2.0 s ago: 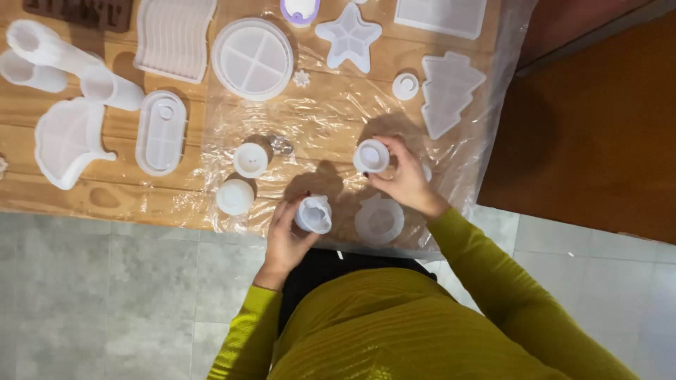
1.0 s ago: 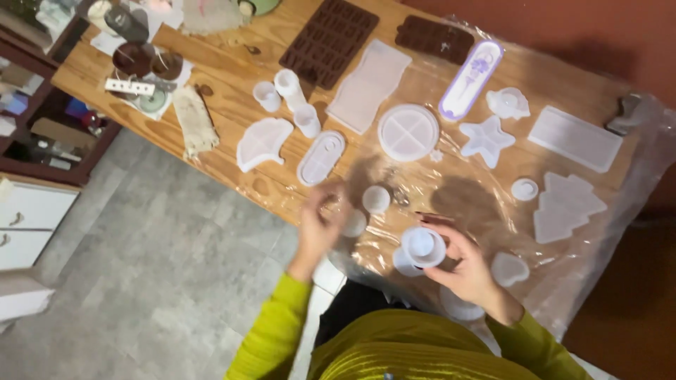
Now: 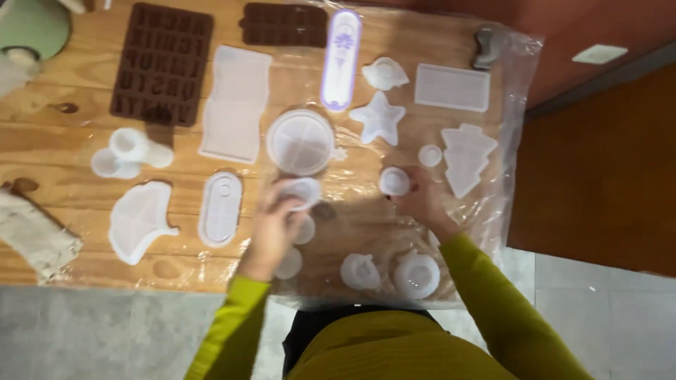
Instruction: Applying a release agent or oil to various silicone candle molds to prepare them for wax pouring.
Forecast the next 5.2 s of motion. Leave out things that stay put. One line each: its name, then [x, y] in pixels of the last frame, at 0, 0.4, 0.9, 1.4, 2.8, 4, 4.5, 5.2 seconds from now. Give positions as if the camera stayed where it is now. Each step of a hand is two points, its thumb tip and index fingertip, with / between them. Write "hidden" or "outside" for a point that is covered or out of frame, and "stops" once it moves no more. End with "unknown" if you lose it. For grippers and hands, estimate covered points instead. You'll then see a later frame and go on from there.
tall cylindrical silicone mold: [300, 193] [370, 179] stops
medium cylindrical silicone mold: [112, 164] [112, 164] [112, 164] [116, 168] [389, 201] stops
round ball-shaped silicone mold: [287, 263] [287, 263] [287, 263] [287, 263] [287, 263] [282, 273] [272, 275] [272, 275]
left hand: [304, 213]/[303, 203] [377, 193]/[369, 149] [344, 199]/[323, 157] [125, 179]/[114, 176] [271, 278]/[261, 263] [289, 285]/[271, 260] [218, 263]/[185, 249] [157, 236]/[156, 228]
right hand: [391, 198]/[402, 169] [394, 190]/[403, 154] [407, 194]/[425, 160] [410, 215]/[421, 186] [414, 237]/[417, 218] [316, 239]/[310, 232] [320, 266]/[307, 239] [330, 278]/[321, 252]

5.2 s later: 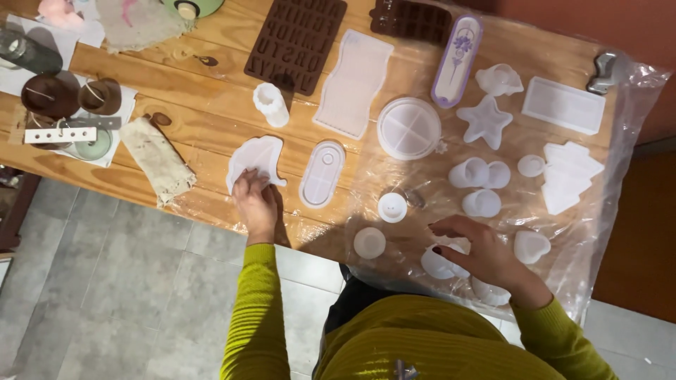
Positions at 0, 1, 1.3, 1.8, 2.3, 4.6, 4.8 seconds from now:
oval tray silicone mold: [322, 173] [322, 173] [322, 173] [321, 177] [314, 191] [316, 186] [316, 186]
left hand: [265, 186]/[267, 179] [269, 188]/[267, 177] [271, 187]/[264, 170] [330, 202]/[312, 184] [326, 222]/[301, 203] [430, 309]/[427, 300] [421, 342]/[418, 336]
right hand: [439, 252]/[433, 226] [434, 254]/[428, 228] [433, 254]/[427, 229] [438, 255]/[432, 231] [437, 265]/[429, 241] outside outside

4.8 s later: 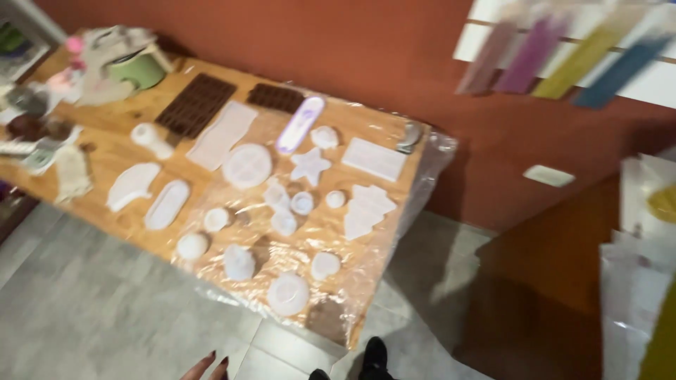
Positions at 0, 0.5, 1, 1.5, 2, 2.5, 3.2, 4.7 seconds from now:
clear plastic oil bottle: [663, 203] [438, 241] [136, 292] outside [21, 223] [27, 182] [16, 182] [123, 162]
blue bottle cap: hidden hidden hidden outside outside [8, 148] [121, 156] [122, 155]
left hand: [223, 359]/[223, 352] outside outside outside outside outside [110, 159]/[109, 141] outside
right hand: [449, 128]/[470, 106] [326, 181]/[336, 152] [103, 290]/[117, 241] [7, 310]/[4, 261] [12, 245]/[29, 204] [27, 196]/[41, 167] [14, 194]/[29, 164] [120, 172]/[107, 157]

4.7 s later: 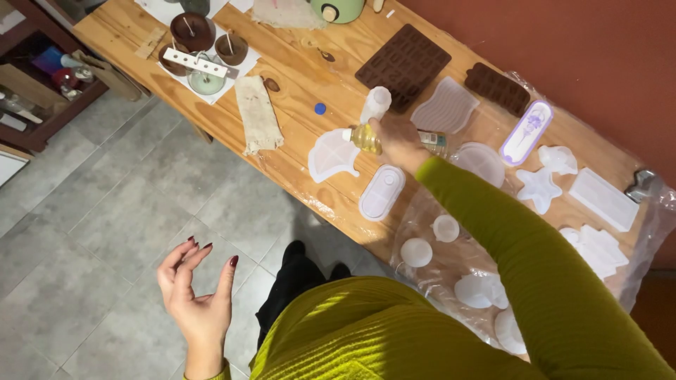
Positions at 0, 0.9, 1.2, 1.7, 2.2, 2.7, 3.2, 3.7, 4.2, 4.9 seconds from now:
ginkgo leaf silicone mold: [333, 155] [333, 155] [333, 155] [333, 155] [342, 157] [333, 147] [283, 110] [283, 112] [284, 90] [287, 64]
clear plastic oil bottle: [396, 140] [402, 136] [393, 133] [410, 109] [423, 123] [412, 115] stops
left hand: [234, 261]/[210, 250] [238, 246]/[216, 233] [241, 244]/[219, 231] [314, 164]/[312, 154] [333, 139]/[324, 133] [313, 131]/[316, 127] [251, 110]/[269, 81] [255, 119]/[275, 89] [233, 83]/[274, 76] [234, 70]/[291, 58]
right hand: [376, 148]/[374, 128] [380, 150]/[373, 122] [375, 147]/[372, 120] [391, 118]/[418, 88] [402, 122]/[438, 103] [429, 150]/[454, 122] [286, 183]/[275, 128] [276, 149]/[269, 91] [251, 158]/[251, 100] [264, 138]/[301, 70]

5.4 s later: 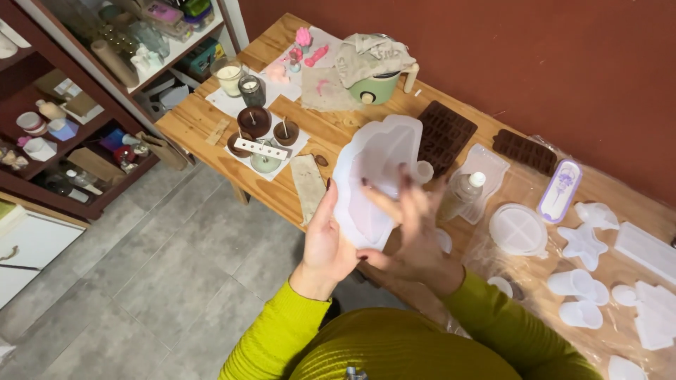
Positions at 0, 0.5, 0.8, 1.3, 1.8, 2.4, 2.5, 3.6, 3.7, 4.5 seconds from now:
ginkgo leaf silicone mold: [375, 182] [375, 193] [377, 183] [379, 190] [367, 185] [362, 185] [361, 188] [358, 199] [354, 196] [366, 197]
left hand: [330, 187]/[367, 175] [337, 170]/[384, 170] [338, 188]/[373, 175] [338, 170]/[376, 170] [307, 170]/[370, 159] [298, 168]/[361, 144] [294, 165]/[361, 142] [310, 167]/[366, 155] [305, 169]/[362, 158] [319, 169]/[368, 163]
right hand: [357, 243]/[374, 185] [373, 247]/[390, 209] [363, 240]/[375, 192] [367, 231]/[374, 205] [344, 234]/[353, 175] [359, 257]/[357, 194] [367, 277]/[353, 214] [348, 266]/[367, 198] [346, 263]/[366, 197] [347, 260]/[352, 202]

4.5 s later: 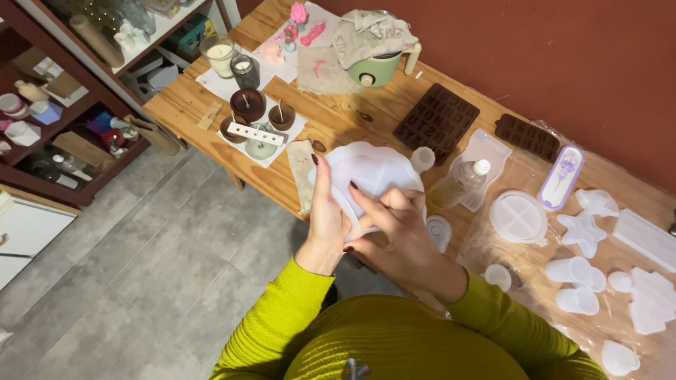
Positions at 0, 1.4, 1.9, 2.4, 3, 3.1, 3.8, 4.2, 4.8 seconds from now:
ginkgo leaf silicone mold: [368, 187] [411, 169] [403, 186] [367, 161] [393, 180] [390, 180] [379, 173] [379, 168] [378, 175]
left hand: [318, 157]/[370, 151] [374, 194]/[381, 168] [377, 199]/[385, 178] [314, 167]/[335, 148] [360, 187]/[372, 154] [358, 186]/[365, 153] [344, 173]/[374, 163] [340, 174]/[370, 161] [334, 172]/[363, 157]
right hand: [348, 252]/[353, 192] [398, 214]/[427, 179] [403, 226]/[422, 142] [397, 215]/[442, 155] [386, 235]/[405, 176] [383, 231]/[373, 200] [359, 250]/[381, 184] [369, 251]/[390, 188] [385, 226]/[402, 166]

